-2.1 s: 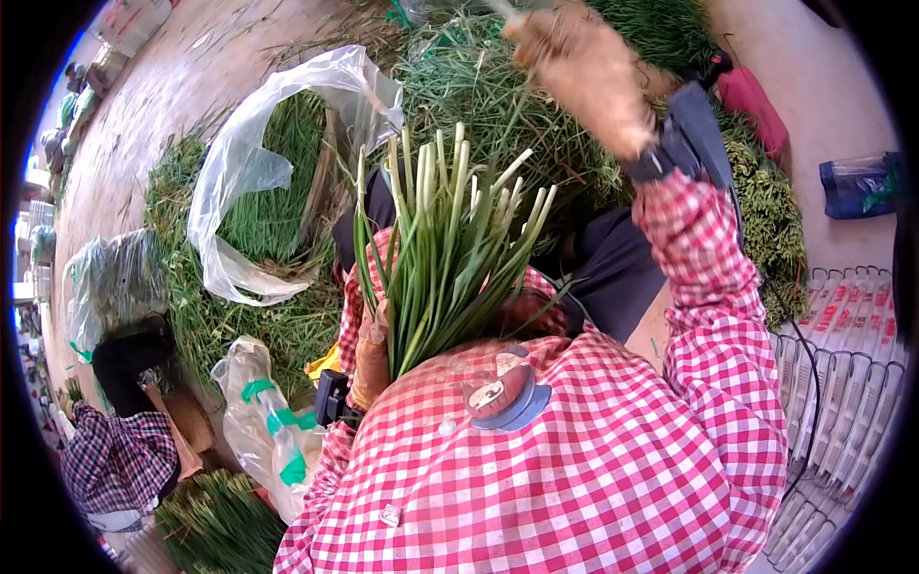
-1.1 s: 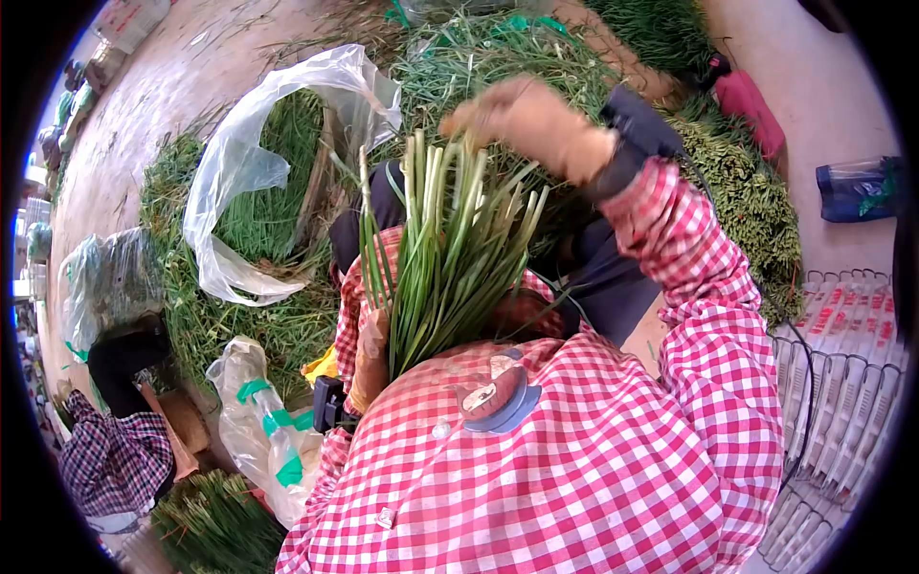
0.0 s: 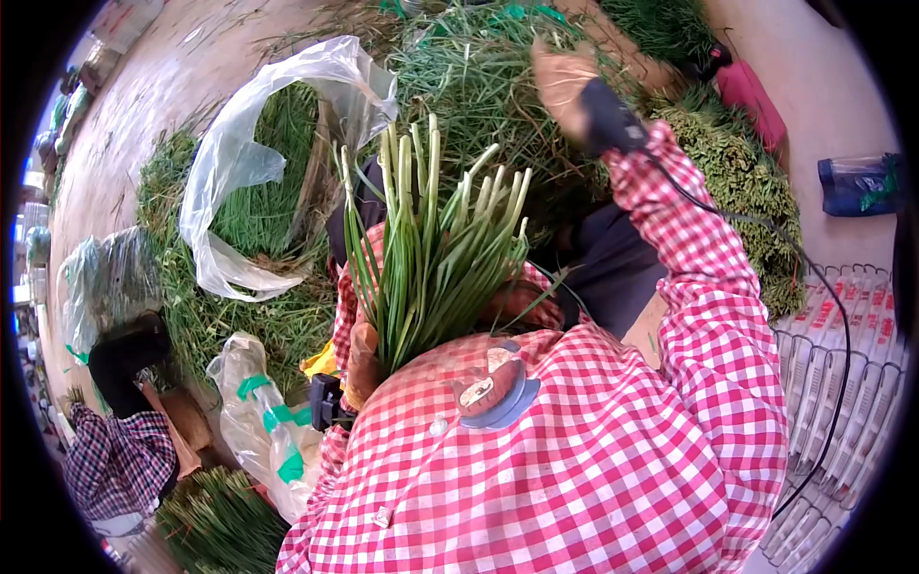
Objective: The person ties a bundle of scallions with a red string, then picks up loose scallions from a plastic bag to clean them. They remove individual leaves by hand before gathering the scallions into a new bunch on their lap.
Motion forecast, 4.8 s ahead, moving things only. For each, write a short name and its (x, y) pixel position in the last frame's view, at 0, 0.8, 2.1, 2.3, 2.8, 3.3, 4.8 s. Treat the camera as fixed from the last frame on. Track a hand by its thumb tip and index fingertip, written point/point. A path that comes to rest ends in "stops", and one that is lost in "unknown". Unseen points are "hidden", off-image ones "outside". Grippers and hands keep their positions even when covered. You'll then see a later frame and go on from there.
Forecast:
bunch of cleaned scallions: (428, 258) (430, 267) (433, 250) (436, 249) (442, 256) (457, 258) (420, 260)
left hand: (379, 322)/(384, 292) (372, 317)/(374, 282) (423, 329)/(420, 293) (424, 332)/(417, 282) (429, 329)/(425, 282) (424, 334)/(424, 292) (378, 304)/(377, 280)
right hand: (503, 89)/(509, 73) (531, 125)/(531, 111) (571, 133)/(587, 111) (481, 127)/(478, 98) outside (401, 142)/(420, 144) (434, 158)/(448, 157)

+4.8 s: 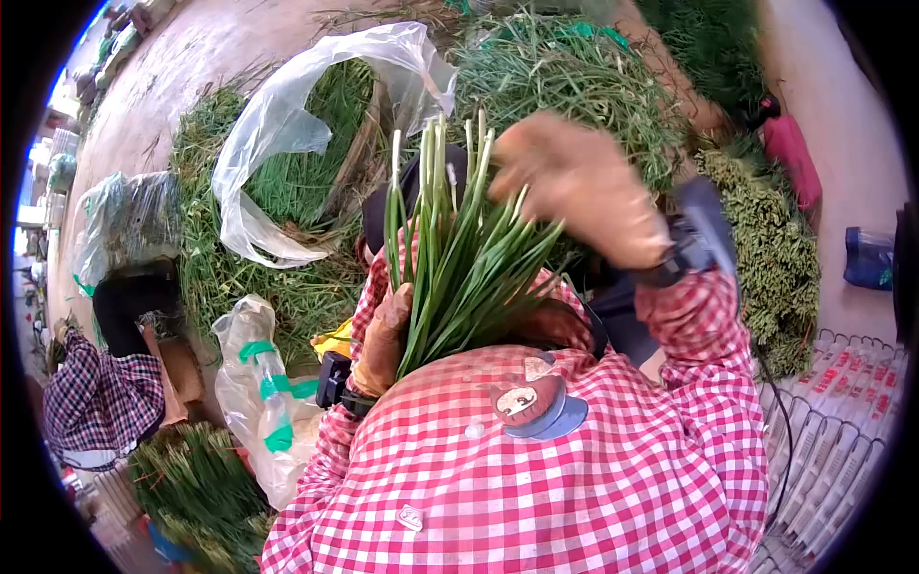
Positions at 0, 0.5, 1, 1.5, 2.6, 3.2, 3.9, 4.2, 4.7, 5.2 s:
bunch of cleaned scallions: (457, 258) (447, 273) (459, 256) (446, 270) (436, 269) (450, 271) (448, 269) (445, 265) (453, 268) (443, 232)
left hand: (407, 295)/(409, 270) (406, 295)/(415, 278) (407, 290)/(423, 271) (409, 292)/(425, 278) (394, 275)/(429, 262) (359, 307)/(380, 283) (366, 312)/(387, 289) (368, 316)/(390, 293) (379, 315)/(400, 292) (434, 275)/(442, 256)
right hand: (503, 162)/(512, 164) (438, 231)/(439, 208) (521, 115)/(509, 93) (483, 272)/(470, 254) (459, 334)/(458, 318) (560, 257)/(555, 223) (599, 155)/(612, 134) (531, 204)/(527, 212) (773, 53)/(771, 47) (474, 301)/(452, 260)

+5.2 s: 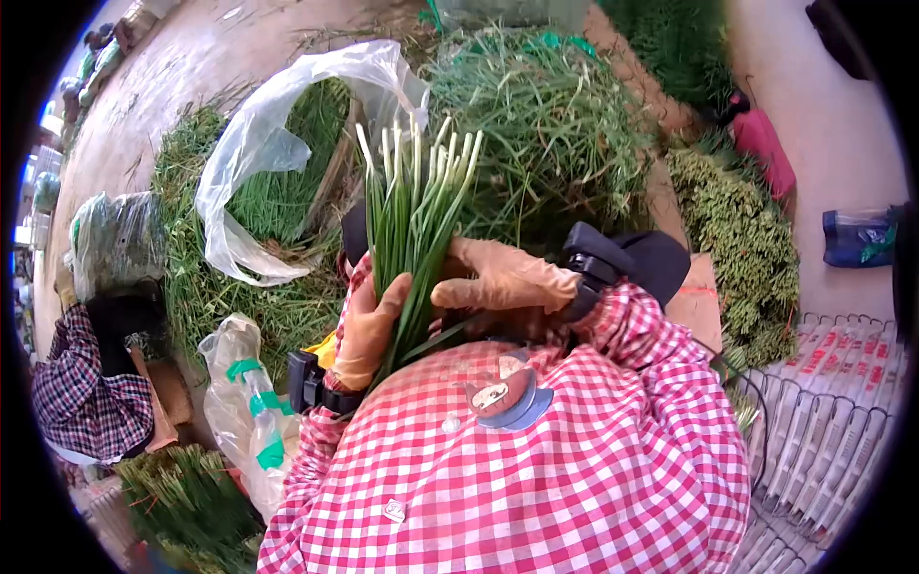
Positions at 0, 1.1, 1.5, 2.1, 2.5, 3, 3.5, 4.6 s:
bunch of cleaned scallions: (409, 237) (551, 192) (645, 197) (620, 201) (593, 196) (553, 211) (599, 212) (513, 210)
left hand: (404, 278)/(412, 261) (495, 147)/(469, 159) (465, 224)/(483, 244) (379, 119)/(394, 103) (462, 133)/(475, 143) (527, 131)/(517, 143) (474, 168)/(489, 201) (498, 136)/(505, 95)
right hand: (437, 295)/(419, 263) (540, 266)/(534, 250) (638, 220)/(597, 213) (599, 249)/(580, 227) (571, 238)/(571, 230) (550, 253)/(565, 224) (579, 257)/(568, 243) (504, 136)/(512, 127)

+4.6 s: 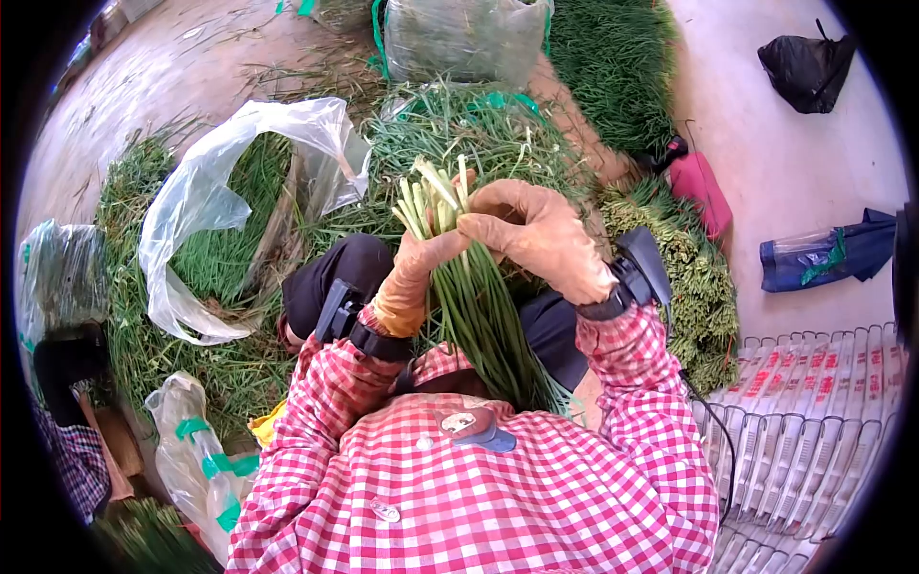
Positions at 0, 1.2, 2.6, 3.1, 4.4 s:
bunch of cleaned scallions: (474, 294) (496, 302) (469, 141) (596, 212) (378, 230)
left hand: (465, 230)/(467, 181) (468, 204)/(496, 210) outside (671, 159)/(684, 152) (462, 327)/(456, 321)
right hand: (470, 228)/(474, 216) (447, 198)/(437, 165) (472, 337)/(471, 300) (592, 290)/(665, 160) (464, 259)/(458, 284)

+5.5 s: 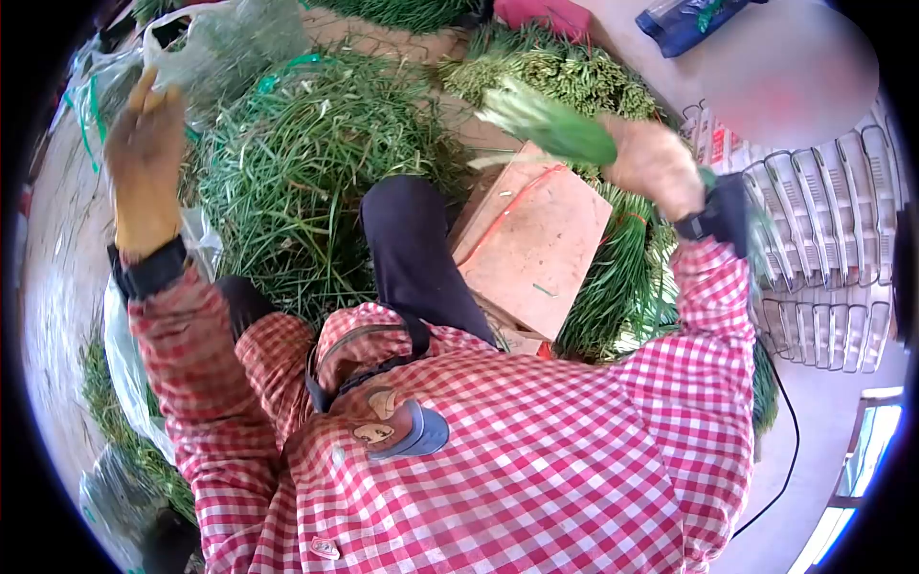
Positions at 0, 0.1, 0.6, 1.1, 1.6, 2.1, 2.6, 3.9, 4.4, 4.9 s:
bunch of cleaned scallions: (596, 143) (624, 186) (529, 199) (552, 206) hidden hidden hidden hidden hidden hidden
bunch of uncleaned scallions: hidden hidden hidden hidden hidden (116, 318) (145, 308) (177, 324) (164, 317) (149, 289)
large translucent white plastic bag: (158, 316) (158, 316) (158, 316) (158, 316) (158, 316) (123, 301) (130, 294) (155, 331) stops
left hand: (131, 108)/(152, 80) (130, 152)/(148, 123) (135, 408)/(132, 388) (212, 459)/(214, 450) (112, 333)/(111, 331) (119, 312)/(99, 308) (135, 312)/(116, 307) (178, 356)/(182, 359) (166, 362)/(166, 356) (154, 362)/(156, 360)
right hand: (612, 162)/(606, 136) (617, 187)/(611, 172) (516, 218)/(544, 170) (544, 220)/(559, 201) (168, 313)/(176, 304) (94, 259)/(87, 217) (97, 250)/(88, 215) (169, 314)/(188, 299) (123, 293)/(125, 274) (125, 212)/(129, 210)

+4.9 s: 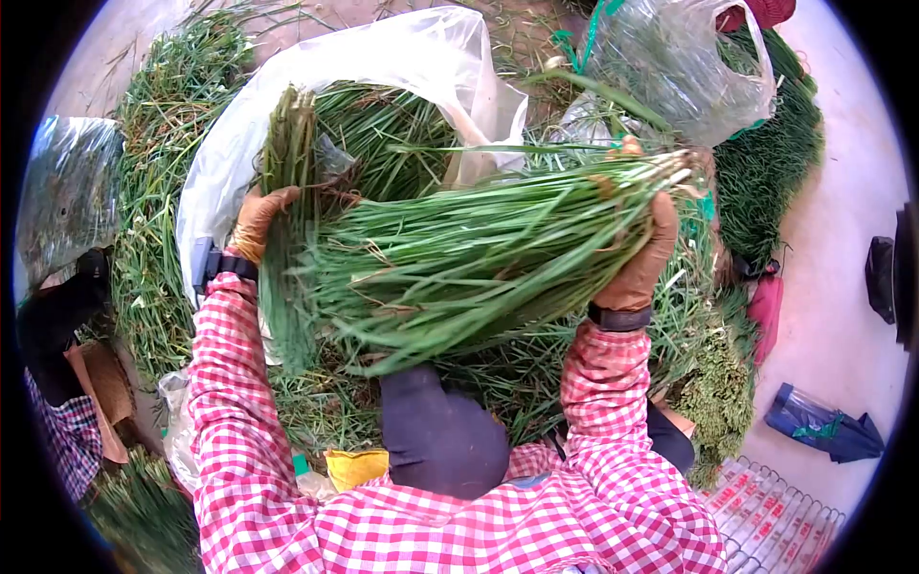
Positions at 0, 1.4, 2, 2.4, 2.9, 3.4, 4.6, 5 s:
bunch of uncleaned scallions: (503, 247) (504, 512) (535, 536) (544, 529) (525, 525) (514, 524) (549, 555) (553, 550)
small bunch of uncleaned scallions: (292, 208) (487, 550) stops
left hand: (292, 194)/(291, 184) (466, 568)/(471, 537) outside/(494, 551) outside/(497, 549) outside/(482, 543) outside/(478, 545) outside/(516, 556) outside/(505, 549)
right hand: (670, 192)/(632, 147) (747, 427)/(736, 411) (585, 561)/(575, 527) (676, 364)/(689, 366) (573, 509)/(574, 491) (560, 559)/(577, 527) outside/(559, 546) (675, 484)/(652, 453)

